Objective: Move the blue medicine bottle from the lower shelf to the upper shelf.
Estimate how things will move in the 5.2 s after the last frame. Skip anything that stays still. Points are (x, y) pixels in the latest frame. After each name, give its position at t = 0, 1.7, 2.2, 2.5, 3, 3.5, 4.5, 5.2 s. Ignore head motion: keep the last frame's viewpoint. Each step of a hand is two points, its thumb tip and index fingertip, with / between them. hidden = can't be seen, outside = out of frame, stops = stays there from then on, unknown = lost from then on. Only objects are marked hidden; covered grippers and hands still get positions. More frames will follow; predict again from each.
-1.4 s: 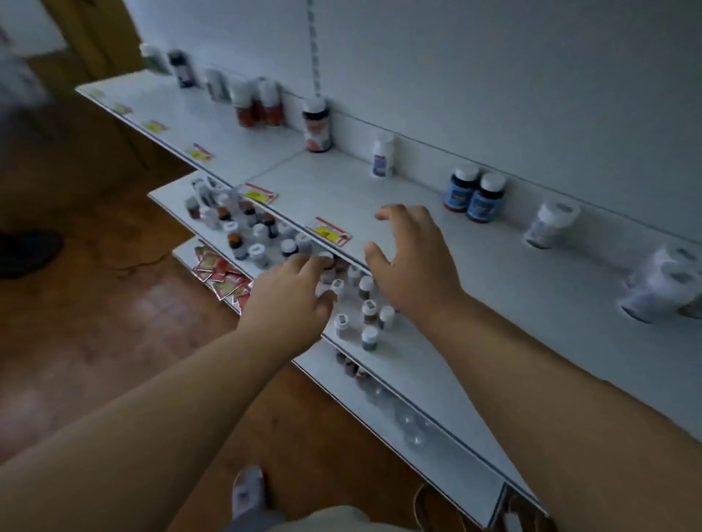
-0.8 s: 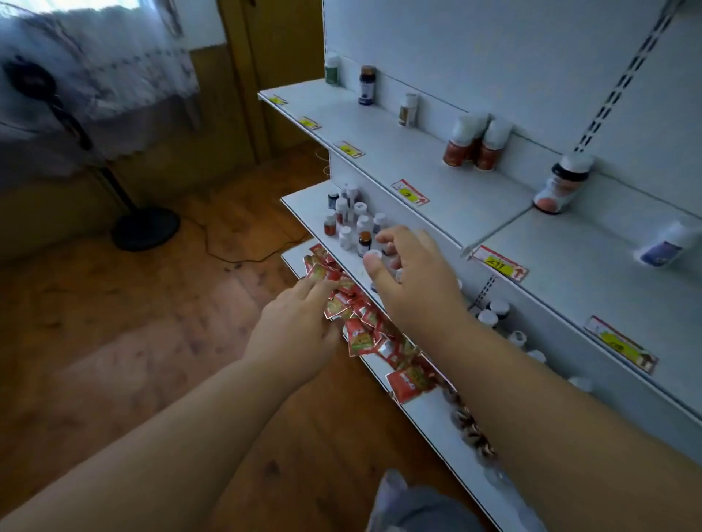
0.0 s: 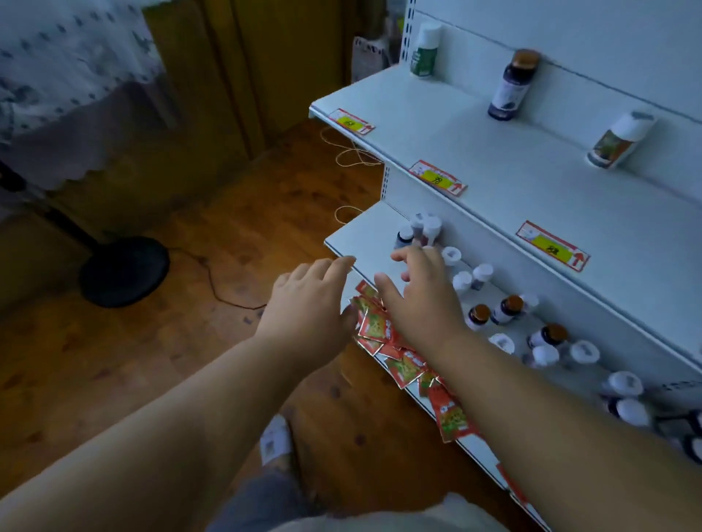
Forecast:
dark medicine bottle with blue label: (404, 237) (411, 245) (351, 262) (337, 259) (674, 481) hidden hidden outside
left hand: (365, 297)/(356, 249) (383, 227)/(392, 222) unknown
right hand: (379, 274)/(391, 256) (391, 230)/(405, 227) (348, 235)/(345, 232) (331, 208)/(326, 204) outside unknown

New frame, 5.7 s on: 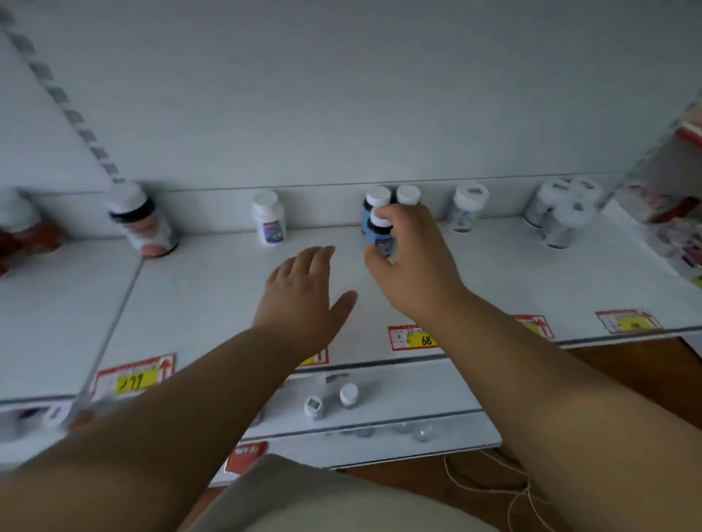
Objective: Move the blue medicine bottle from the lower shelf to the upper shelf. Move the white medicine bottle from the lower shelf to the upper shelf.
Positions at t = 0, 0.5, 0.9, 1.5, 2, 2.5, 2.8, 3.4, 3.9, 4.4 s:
left hand: (353, 288)/(328, 243) outside unknown
right hand: (367, 245)/(378, 213) outside/(45, 472) unknown

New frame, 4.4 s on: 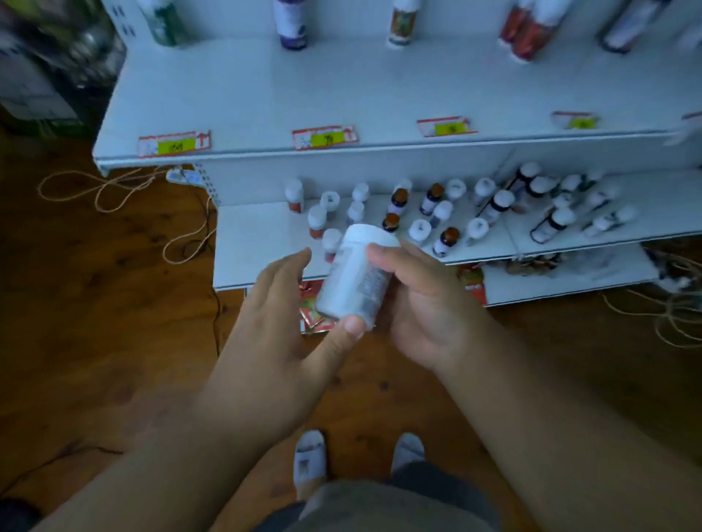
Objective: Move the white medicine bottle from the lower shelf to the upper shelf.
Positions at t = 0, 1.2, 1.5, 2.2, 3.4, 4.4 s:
white medicine bottle: (356, 274) outside outside outside outside hidden
left hand: (359, 321)/(314, 244) outside outside outside outside outside
right hand: (362, 251)/(346, 242) outside outside outside outside outside

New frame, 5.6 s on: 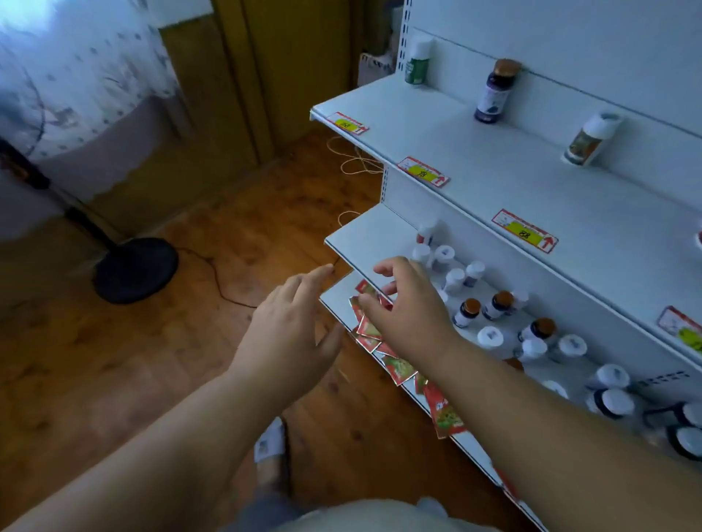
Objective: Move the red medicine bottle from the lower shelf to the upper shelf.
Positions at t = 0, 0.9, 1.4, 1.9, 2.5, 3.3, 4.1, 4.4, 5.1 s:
red and white medicine bottle: (424, 234) (424, 234) (429, 225) (417, 223) (334, 216) (344, 383) outside outside outside
left hand: (345, 317)/(330, 257) (358, 211)/(364, 192) (382, 234)/(389, 216) (385, 224)/(390, 208) (315, 185)/(329, 187) (295, 371)/(396, 377) outside outside outside
right hand: (359, 290)/(371, 264) (371, 229)/(393, 226) (416, 226)/(447, 226) (414, 220)/(425, 223) (341, 197)/(338, 211) (382, 337)/(415, 352) outside outside outside

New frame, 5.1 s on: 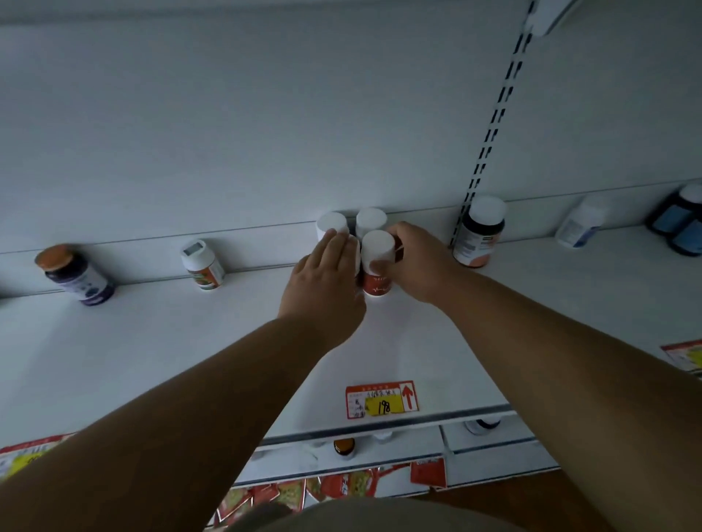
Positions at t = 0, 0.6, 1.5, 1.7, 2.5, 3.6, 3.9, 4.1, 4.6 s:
red and white medicine bottle: (147, 478) (147, 478) (147, 478) (147, 478) (147, 478) outside outside outside outside
left hand: (365, 284)/(351, 229) (370, 295)/(350, 236) outside outside (115, 524)/(119, 476) outside outside unknown
right hand: (369, 264)/(381, 240) (378, 267)/(397, 223) outside outside (135, 505)/(162, 471) outside outside outside outside/(339, 485)

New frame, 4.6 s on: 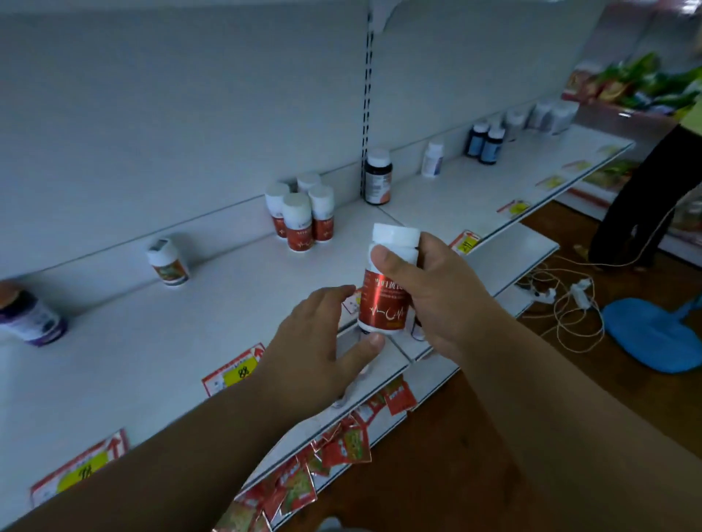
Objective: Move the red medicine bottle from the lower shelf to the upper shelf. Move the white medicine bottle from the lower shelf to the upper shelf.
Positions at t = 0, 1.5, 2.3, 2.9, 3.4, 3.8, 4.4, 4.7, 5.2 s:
red and white medicine bottle: (387, 279) (292, 222) stops
red and white medicine bottle: (165, 463) (165, 463) (165, 463) (165, 463) (177, 432) (166, 487) outside outside (341, 336)
left hand: (383, 332)/(360, 278) (307, 244)/(274, 219) (212, 505)/(167, 454) (154, 525)/(126, 487) (175, 487)/(150, 460) (165, 507)/(138, 479) outside outside (377, 405)/(330, 320)
right hand: (371, 250)/(378, 240) (294, 218)/(308, 180) (171, 472)/(167, 409) (167, 506)/(172, 462) (171, 444)/(170, 413) (159, 473)/(177, 453) (211, 501)/(210, 497) outside/(253, 506) (314, 297)/(322, 267)

